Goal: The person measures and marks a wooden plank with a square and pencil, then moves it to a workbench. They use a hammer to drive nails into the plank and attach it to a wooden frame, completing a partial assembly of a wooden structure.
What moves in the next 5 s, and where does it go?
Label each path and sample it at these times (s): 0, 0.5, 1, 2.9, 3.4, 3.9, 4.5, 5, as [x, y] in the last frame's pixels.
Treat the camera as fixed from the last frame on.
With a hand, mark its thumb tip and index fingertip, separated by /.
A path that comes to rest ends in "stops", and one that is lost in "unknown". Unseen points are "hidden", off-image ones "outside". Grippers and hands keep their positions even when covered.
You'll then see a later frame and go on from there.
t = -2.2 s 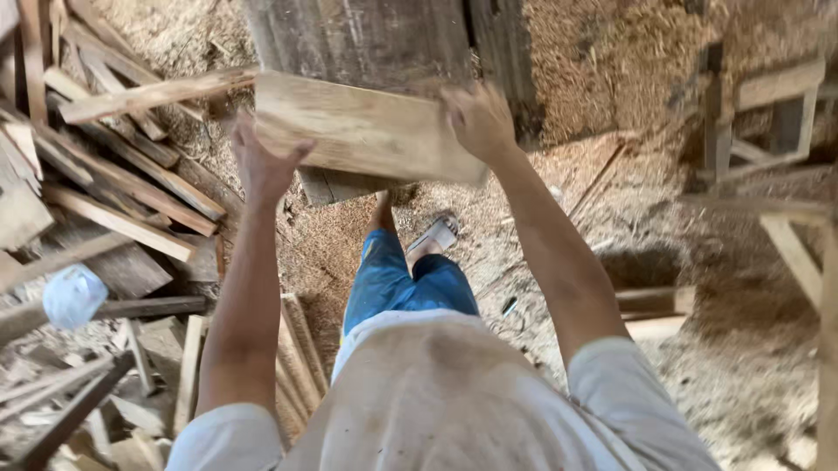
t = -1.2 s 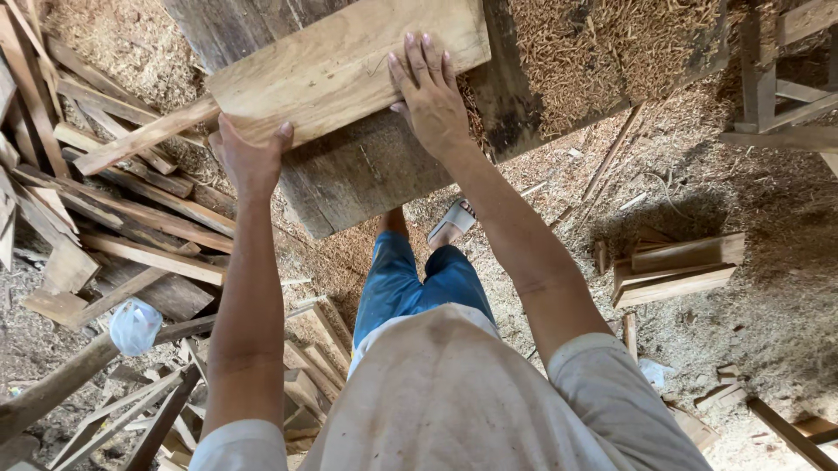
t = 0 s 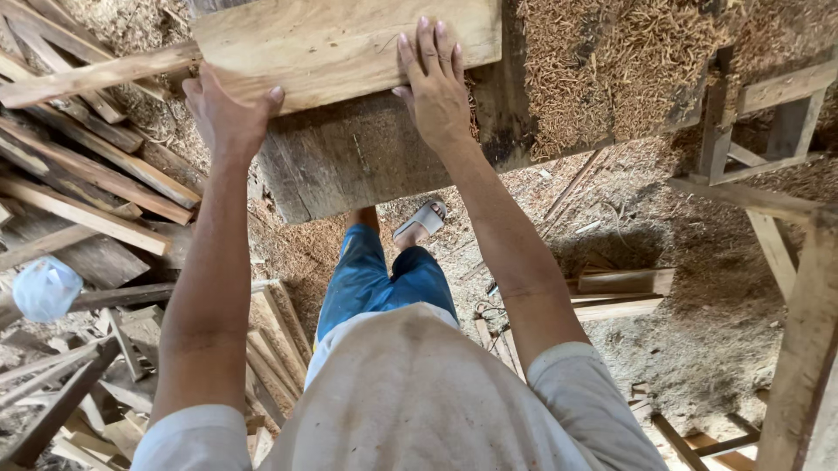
light wooden plank: [348, 44] [347, 39] [341, 32] outside outside outside [367, 181] [567, 242]
left hand: [297, 74]/[185, 41] [297, 67]/[186, 30] [291, 56]/[177, 17] unknown
right hand: [384, 76]/[394, 12] [386, 70]/[394, 5] [387, 62]/outside [379, 11]/outside outside outside [470, 280]/[478, 265] [444, 397]/[436, 391]

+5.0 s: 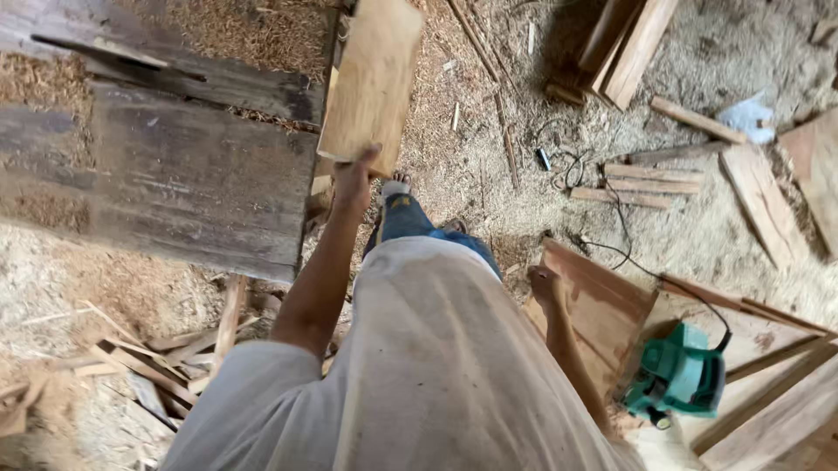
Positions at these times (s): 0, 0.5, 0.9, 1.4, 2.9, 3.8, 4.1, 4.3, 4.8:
light wooden plank: [371, 81] [378, 104] [371, 84] [377, 81] [476, 196] [763, 255] outside outside outside
left hand: [376, 147]/[374, 147] [382, 150]/[375, 145] [372, 135]/[365, 134] [375, 139]/[367, 135] [414, 158]/[419, 139] outside outside outside [821, 73]/[806, 59]
right hand: [523, 258]/[519, 263] [489, 266]/[484, 272] [497, 253]/[492, 259] [495, 252]/[492, 258] [556, 258]/[557, 253] [772, 345]/[749, 329] outside outside outside

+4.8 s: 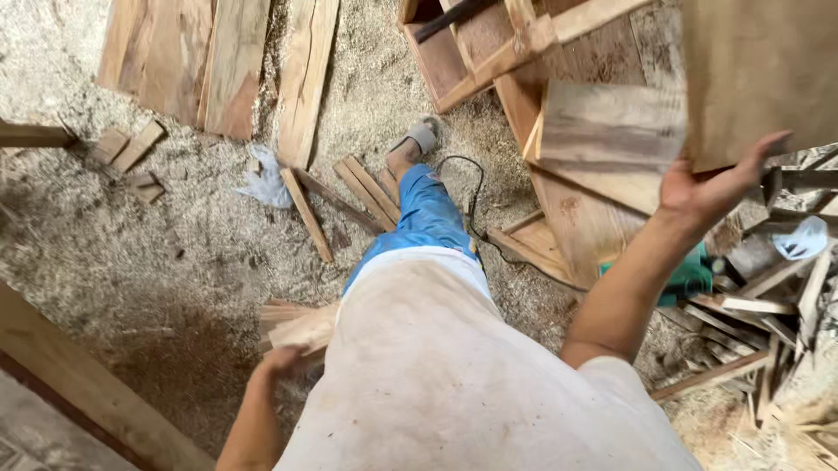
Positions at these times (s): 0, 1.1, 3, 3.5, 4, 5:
light wooden plank: [762, 72] outside outside stops
claw hammer with black handle: [449, 18] [449, 18] outside [559, 21] [567, 121] [623, 88]
left hand: [310, 336]/[300, 336] outside outside unknown
right hand: [780, 140]/[773, 115] outside outside outside [618, 76]/[599, 79] [661, 43]/[660, 46]

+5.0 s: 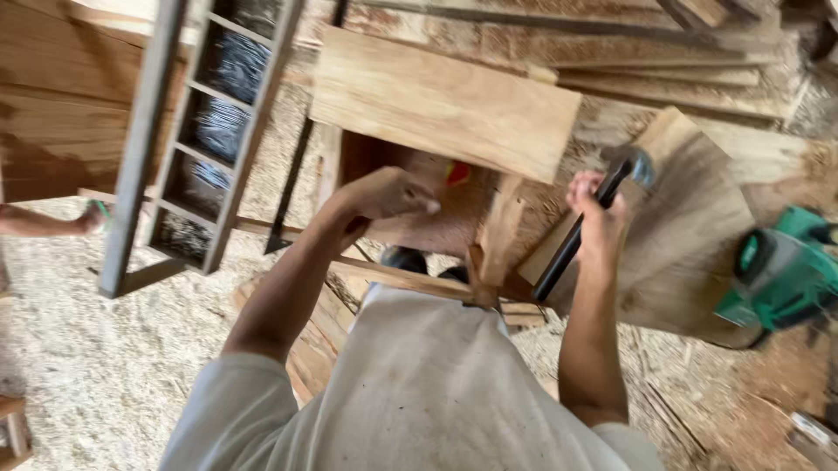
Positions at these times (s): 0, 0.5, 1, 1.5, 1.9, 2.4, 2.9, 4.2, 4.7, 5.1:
light wooden plank: [445, 105] [446, 111] [441, 100] [429, 110] [406, 138] [404, 162] [460, 151] [477, 146] [453, 126] [454, 123]
claw hammer with black handle: [589, 220] [584, 164] [589, 147] [598, 134] [603, 141] [601, 148] [635, 193] [618, 131] [596, 116] [596, 118]
left hand: [426, 203]/[430, 193] [335, 78]/[329, 97] [327, 65]/[319, 57] [332, 84]/[337, 68] [308, 135]/[307, 112] [294, 161]/[294, 144] [335, 84]/[332, 46] [213, 155]/[211, 154] [235, 151]/[236, 158] [214, 116]/[218, 116]
right hand: [582, 184]/[584, 178] [574, 139]/[587, 129] [579, 138]/[591, 124] [573, 145]/[588, 132] [576, 150]/[585, 137] [575, 158]/[576, 146] [618, 203]/[618, 190] [610, 133]/[612, 122] [585, 118]/[586, 105] [581, 116]/[583, 104]

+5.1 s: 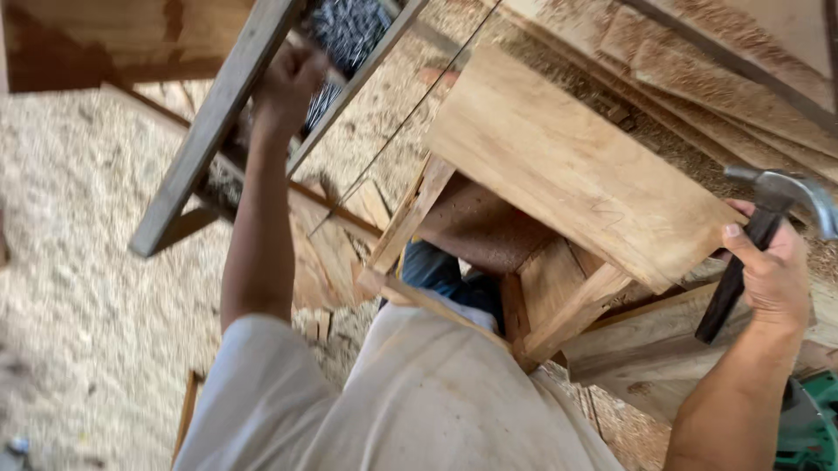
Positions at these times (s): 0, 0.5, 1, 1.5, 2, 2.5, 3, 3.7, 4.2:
light wooden plank: [583, 167] [579, 167] [559, 170] [569, 170] [583, 165] [573, 161] [572, 152] stops
claw hammer with black handle: [749, 251] [748, 250] [749, 255] [720, 259] [686, 312] [655, 357] [682, 357] [758, 294] [763, 329]
left hand: [314, 59]/[317, 57] [335, 99]/[333, 101] [429, 159]/[436, 134] [712, 218]/[719, 208] [675, 190]/[662, 188] [656, 173]/[644, 170] [697, 189]/[700, 183] [726, 195]/[725, 192] [709, 177]/[743, 170]
right hand: [726, 228]/[732, 210] [725, 230]/[734, 204] [718, 236]/[718, 214] [705, 217]/[712, 197] [711, 285]/[697, 266] [667, 337]/[666, 318] [659, 363]/[648, 346] [711, 316]/[717, 306] [723, 344]/[724, 333]

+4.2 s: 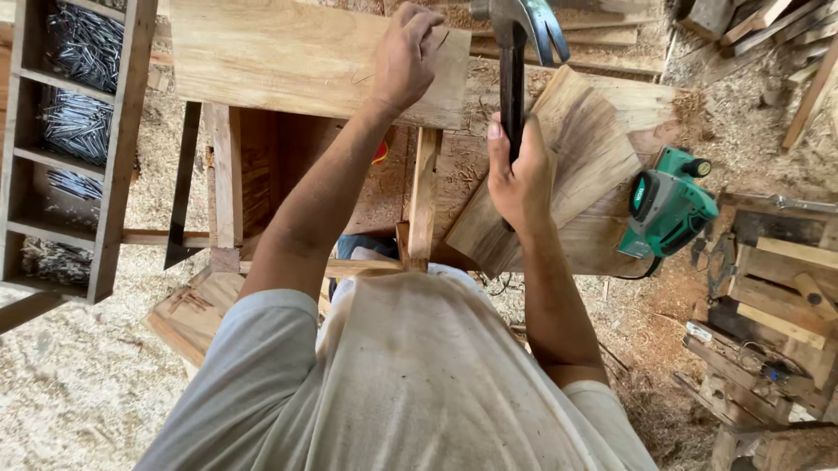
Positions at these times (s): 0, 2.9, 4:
light wooden plank: [321, 59] [321, 59] [314, 35]
claw hammer with black handle: [512, 98] [469, 101] [371, 94]
right hand: [497, 130]/[499, 125] [452, 110]/[462, 117] [338, 121]/[348, 122]

